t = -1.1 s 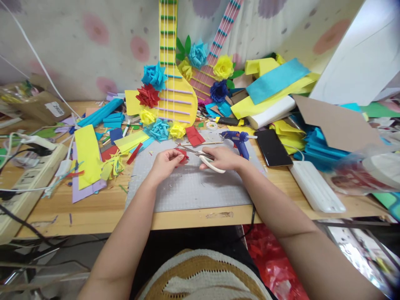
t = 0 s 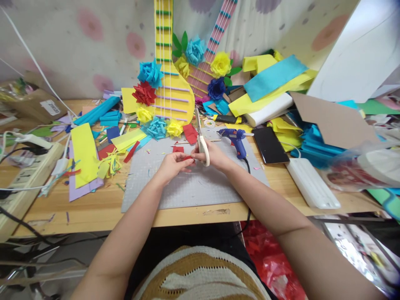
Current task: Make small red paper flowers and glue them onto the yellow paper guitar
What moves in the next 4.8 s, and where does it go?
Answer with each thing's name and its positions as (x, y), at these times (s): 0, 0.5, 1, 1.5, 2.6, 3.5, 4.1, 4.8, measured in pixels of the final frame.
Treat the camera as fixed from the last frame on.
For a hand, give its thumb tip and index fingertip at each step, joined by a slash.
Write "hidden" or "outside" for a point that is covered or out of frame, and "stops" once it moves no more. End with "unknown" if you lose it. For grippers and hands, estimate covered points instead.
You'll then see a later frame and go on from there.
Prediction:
white-handled scissors: (201, 142) (202, 154) (198, 156) (200, 155) (199, 157) (201, 152) (198, 144) (199, 144)
small round red paper cutout: (186, 157) (184, 156) (180, 156) (181, 155) (178, 156) (183, 155) (191, 162) (192, 164)
left hand: (196, 160)/(192, 159) (188, 156)/(184, 156) (184, 155)/(182, 153) (184, 155)/(182, 153) (187, 158)/(185, 155) (184, 156)/(182, 156) (195, 162)/(190, 163) (194, 162)/(190, 165)
right hand: (190, 157)/(197, 148) (199, 167)/(204, 157) (195, 168)/(202, 160) (195, 165)/(205, 160) (196, 170)/(205, 161) (197, 163)/(205, 157) (190, 162)/(196, 155) (193, 161)/(198, 155)

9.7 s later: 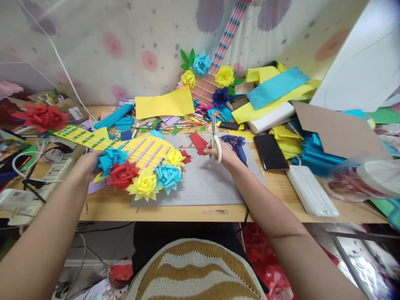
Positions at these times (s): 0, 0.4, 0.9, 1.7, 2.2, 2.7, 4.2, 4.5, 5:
white-handled scissors: (215, 138) (217, 137) (217, 138) (218, 137) (216, 138) (215, 138) (176, 132) (183, 124) (197, 128)
yellow paper guitar with flowers: (132, 157) (136, 159) (135, 156) (135, 156) (143, 159) (144, 159) (162, 175) stops
small round red paper cutout: (201, 152) (204, 151) hidden hidden hidden hidden (178, 148) stops
small red paper sheet: (186, 157) (186, 157) (186, 157) (192, 142) (192, 141) (192, 141) (192, 141) (192, 141) hidden
left hand: (107, 154)/(106, 157) (117, 151)/(106, 157) (194, 159)/(189, 152) (188, 142)/(188, 137) (154, 139)/(152, 136) (151, 142)/(145, 143) (181, 148)/(178, 142) (178, 149)/(173, 142) (178, 148)/(177, 139)
right hand: (203, 152)/(209, 149) (204, 150)/(211, 146) (206, 148)/(213, 144) (206, 147)/(213, 144) (204, 149)/(211, 146) (201, 149)/(210, 145) (178, 146)/(181, 141) (182, 140)/(186, 135) (194, 143)/(196, 138)

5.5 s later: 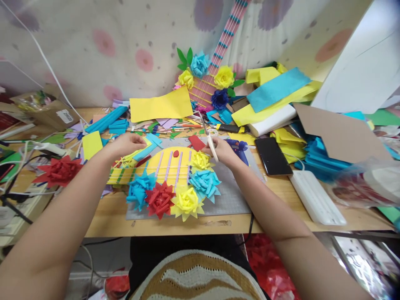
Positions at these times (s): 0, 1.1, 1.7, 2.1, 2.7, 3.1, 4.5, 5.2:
white-handled scissors: (209, 138) (212, 139) (213, 139) (212, 139) (199, 136) (204, 133) hidden (199, 142)
small red paper sheet: hidden (195, 150) (195, 150) (188, 145) (185, 154) (185, 155) (189, 152) (176, 135)
left hand: (149, 148)/(145, 148) (192, 156)/(195, 155) (190, 157)/(192, 156) (190, 143)/(185, 140) (190, 149)/(183, 144) (191, 150)/(191, 154) (192, 155)/(190, 153) (177, 138)/(176, 136)
right hand: (202, 151)/(205, 147) (204, 149)/(208, 146) (204, 149)/(208, 147) (203, 149)/(208, 146) (190, 152)/(197, 145) (193, 146)/(200, 142) unknown

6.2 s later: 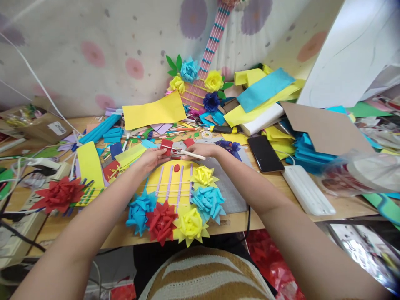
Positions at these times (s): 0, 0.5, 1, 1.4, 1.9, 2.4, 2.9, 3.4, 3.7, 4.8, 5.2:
white-handled scissors: (185, 152) (184, 152) (182, 153) (180, 153) (183, 152) (194, 137) (197, 140) (197, 139) (197, 138) (198, 154) (198, 152)
small red paper sheet: (166, 148) (166, 148) (166, 150) (165, 150) (165, 154) (178, 150) (186, 149) (188, 149) (188, 150) (175, 146) (180, 144)
left hand: (168, 151)/(170, 149) (168, 152)/(169, 150) (166, 153)/(169, 150) (165, 155)/(168, 152) (163, 155)/(165, 152) (182, 150)/(180, 150) (191, 152)/(188, 152) (193, 149)/(190, 152) (193, 147)/(190, 150) (181, 146)/(179, 145) (185, 145)/(185, 144)
right hand: (180, 160)/(189, 161) (179, 159)/(191, 160) (175, 161)/(190, 160) (175, 161)/(189, 159) (179, 161)/(190, 160) (185, 155)/(190, 146) (190, 157)/(192, 149) (190, 156)/(194, 147) (191, 156)/(193, 147) (195, 167)/(197, 156) (195, 165)/(198, 159)

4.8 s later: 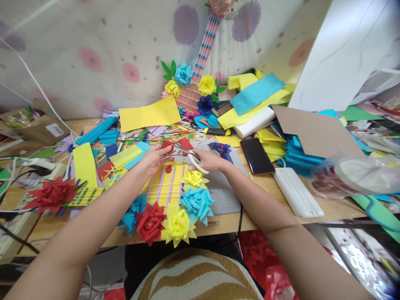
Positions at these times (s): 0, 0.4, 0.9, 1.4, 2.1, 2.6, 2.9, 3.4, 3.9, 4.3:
white-handled scissors: (190, 156) (190, 154) (191, 155) (192, 157) (194, 158) (194, 158) (195, 157) (195, 155) (196, 149) (201, 140)
small red paper sheet: (167, 148) (172, 146) (173, 146) (172, 149) (172, 152) (176, 151) (178, 152) (176, 152) (180, 151) (189, 153)
left hand: (173, 148)/(171, 147) (177, 147)/(177, 146) (176, 148)/(177, 148) (176, 152)/(177, 150) (177, 155)/(175, 154) (180, 155)/(180, 153) (182, 156)/(183, 153) (180, 153)/(181, 151) (183, 155)/(181, 154) (190, 163)/(187, 158)
right hand: (187, 169)/(190, 158) (186, 167)/(190, 161) (188, 164)/(192, 163) (189, 165)/(195, 165) (192, 166)/(199, 166) (191, 166)/(196, 165) (192, 166)/(198, 164) (192, 163)/(200, 163) (192, 155)/(195, 157) (188, 156)/(195, 149)

